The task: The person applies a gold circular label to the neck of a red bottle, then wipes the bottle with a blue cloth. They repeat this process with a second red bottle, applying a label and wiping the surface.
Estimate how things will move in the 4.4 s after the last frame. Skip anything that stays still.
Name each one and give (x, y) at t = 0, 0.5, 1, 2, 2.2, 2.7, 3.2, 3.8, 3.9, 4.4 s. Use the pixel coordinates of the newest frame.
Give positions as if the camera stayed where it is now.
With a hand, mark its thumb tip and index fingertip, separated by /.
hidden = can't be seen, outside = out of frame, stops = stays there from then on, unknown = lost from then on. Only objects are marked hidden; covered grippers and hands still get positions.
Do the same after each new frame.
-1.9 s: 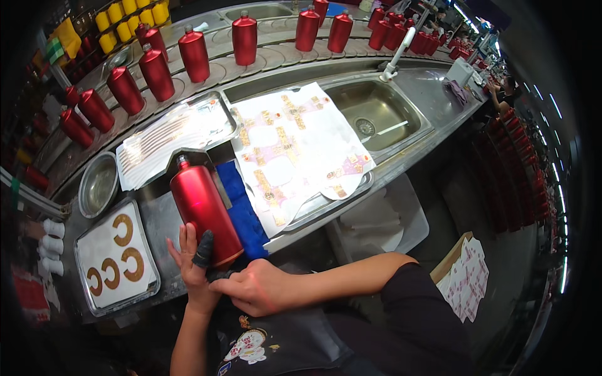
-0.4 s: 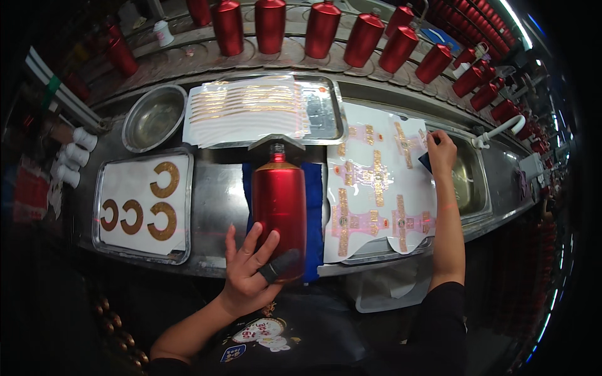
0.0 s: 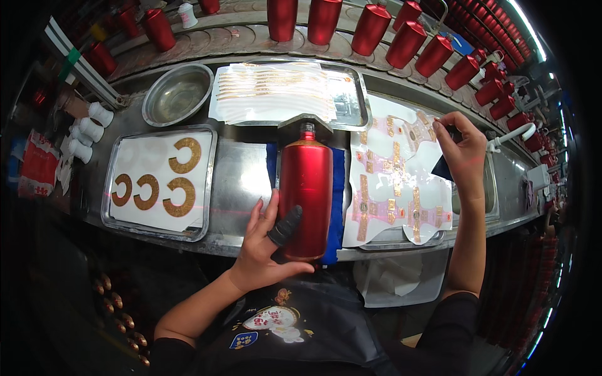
red bottle: (306, 196) (285, 173) (285, 173) (264, 164) (265, 164) (263, 158) (258, 154) (262, 156) (263, 160) (264, 162)
gold lettered decal: (417, 133) (335, 198) (271, 165) (265, 154) (265, 151) (258, 139) (249, 136) (254, 148) (256, 154) (258, 159)
blue squeegee: (442, 169) (431, 209) hidden hidden hidden hidden hidden hidden hidden hidden
left hand: (306, 259)/(295, 211) (294, 235)/(284, 178) (256, 214)/(239, 202) (261, 209)/(257, 145) (255, 210)/(247, 144) (253, 212)/(253, 148) (248, 208)/(249, 144) (244, 200)/(241, 139) (244, 200)/(241, 140) (255, 211)/(252, 147)
right hand: (439, 127)/(441, 127) (371, 160)/(382, 154) (311, 124)/(309, 97) (274, 207)/(279, 141) (279, 209)/(281, 145) (275, 207)/(277, 140) (271, 202)/(274, 134) (286, 186)/(289, 127) (287, 190)/(291, 131) (281, 210)/(286, 138)

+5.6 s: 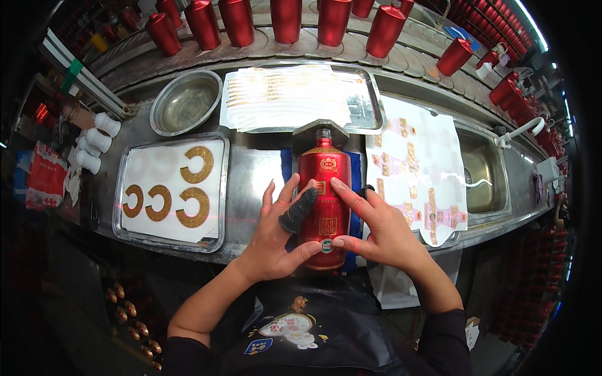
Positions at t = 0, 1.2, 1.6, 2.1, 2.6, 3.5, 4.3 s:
left hand: (319, 246)/(316, 192) (324, 243)/(322, 187) (314, 238)/(305, 180) (315, 247)/(309, 194) (316, 250)/(312, 194) (316, 247)/(317, 196) (320, 246)/(321, 193)
right hand: (335, 247)/(336, 182) (335, 240)/(338, 173) (342, 230)/(343, 170) (339, 250)/(341, 187) (337, 255)/(342, 185) (336, 250)/(340, 182) (334, 247)/(336, 183)

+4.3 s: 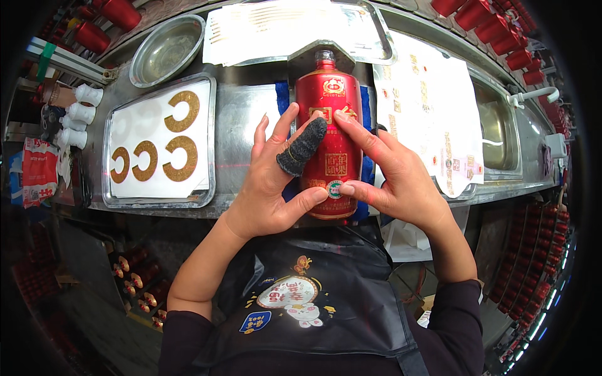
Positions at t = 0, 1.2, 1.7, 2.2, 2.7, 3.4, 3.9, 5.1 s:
blue squeegee: (388, 186) hidden hidden hidden hidden hidden hidden (354, 119)
right hand: (343, 195)/(343, 118) (350, 182)/(348, 103) (346, 176)/(345, 99) (348, 191)/(347, 115) (346, 192)/(350, 114) (355, 198)/(363, 118) (356, 193)/(366, 114) (357, 114)/(347, 92)

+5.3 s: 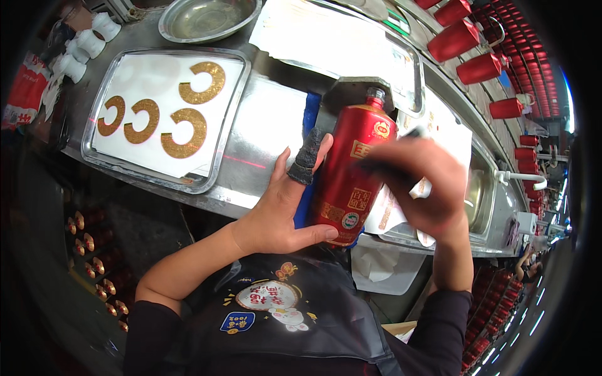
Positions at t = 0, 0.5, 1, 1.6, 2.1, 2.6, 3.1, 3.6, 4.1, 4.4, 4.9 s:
gold lettered decal: (364, 179) (364, 179) (364, 179) (364, 179) (364, 179) (352, 176) (327, 165) (328, 165) (380, 184) stops
blue squeegee: (386, 167) (414, 154) (419, 130) (375, 171) (359, 226) (365, 238) (356, 229) (372, 234) (335, 249) (389, 226) (371, 232)
left hand: (332, 233)/(323, 141) (347, 206)/(348, 156) (333, 181)/(333, 139) (305, 197)/(305, 151) (313, 218)/(314, 162) (336, 241)/(343, 161) (325, 238)/(329, 166) (323, 233)/(332, 165) (342, 235)/(361, 174) (337, 248)/(349, 212) (320, 239)/(307, 175)
right hand: (382, 152)/(381, 130) (407, 158)/(426, 143) (405, 147)/(415, 131) (355, 224)/(357, 212) (352, 260)/(351, 256) (356, 249)/(365, 245) (363, 231)/(382, 221) (376, 226)/(390, 218) (339, 252)/(351, 247) (383, 226)/(400, 222) (353, 237)/(355, 233)

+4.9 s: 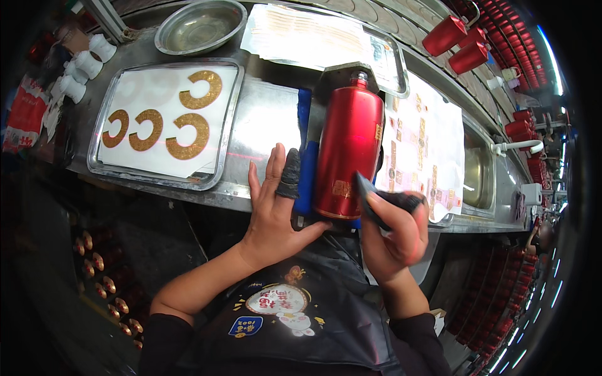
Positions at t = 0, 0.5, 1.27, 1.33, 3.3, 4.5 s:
red bottle: (348, 149) (351, 150) (347, 151) (347, 151) (362, 150) outside
gold lettered decal: (375, 153) (374, 155) (361, 156) (356, 154) (363, 150) hidden
blue squeegee: (372, 201) (374, 213) (355, 215) (369, 183) hidden hidden
left hand: (323, 223)/(301, 157) (336, 224)/(337, 157) (340, 223)/(333, 155) (336, 224)/(332, 158) (364, 70)/(346, 79) outside
right hand: (355, 210)/(356, 201) (364, 230)/(375, 226) (383, 147)/(387, 141) (375, 156)/(379, 150) (412, 183)/(415, 162) (257, 141)/(216, 127)

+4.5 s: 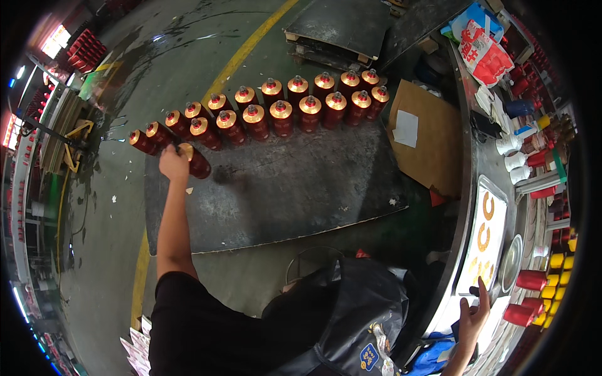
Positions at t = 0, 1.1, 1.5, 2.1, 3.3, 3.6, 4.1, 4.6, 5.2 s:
blue squeegee: hidden hidden outside (490, 358) outside outside (464, 336) (503, 325) (488, 345)
red bottle: hidden (514, 325) (514, 325) (499, 349) outside (464, 364) (478, 292) (527, 282) (518, 295)
red bottle: hidden (538, 303) (538, 303) (538, 303) (538, 303) (538, 303) (538, 303) (538, 303) (512, 328)
red bottle: hidden (539, 224) (539, 224) (532, 251) (529, 326) stops
left hand: (181, 148)/(175, 150) (342, 150)/(340, 143) (515, 293)/(526, 282) (548, 260)/(552, 237) (504, 332)/(508, 331) (493, 345)/(485, 344) (473, 308)/(498, 284) (518, 294)/(536, 272) (512, 304)/(526, 283)
right hand: (466, 305)/(481, 280) (454, 345)/(474, 335) outside (507, 346)/(503, 360) outside outside/(470, 372) (482, 319)/(491, 316) (518, 310)/(519, 331) (506, 332)/(502, 347)

